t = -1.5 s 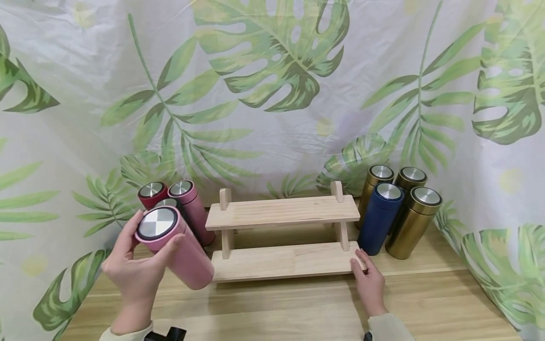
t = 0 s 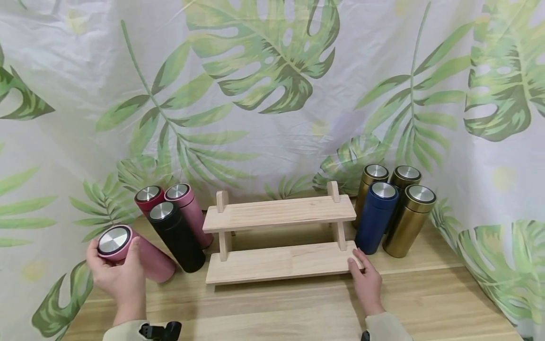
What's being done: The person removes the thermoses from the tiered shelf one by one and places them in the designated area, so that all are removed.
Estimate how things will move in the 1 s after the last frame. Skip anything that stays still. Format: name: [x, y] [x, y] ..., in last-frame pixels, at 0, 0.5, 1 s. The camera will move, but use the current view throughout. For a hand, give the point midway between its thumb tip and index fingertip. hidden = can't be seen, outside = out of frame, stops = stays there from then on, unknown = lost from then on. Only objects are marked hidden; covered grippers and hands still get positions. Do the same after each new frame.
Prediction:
pink thermos: [140, 254] [145, 251] [148, 246]
left hand: [112, 235] [122, 229] [125, 220]

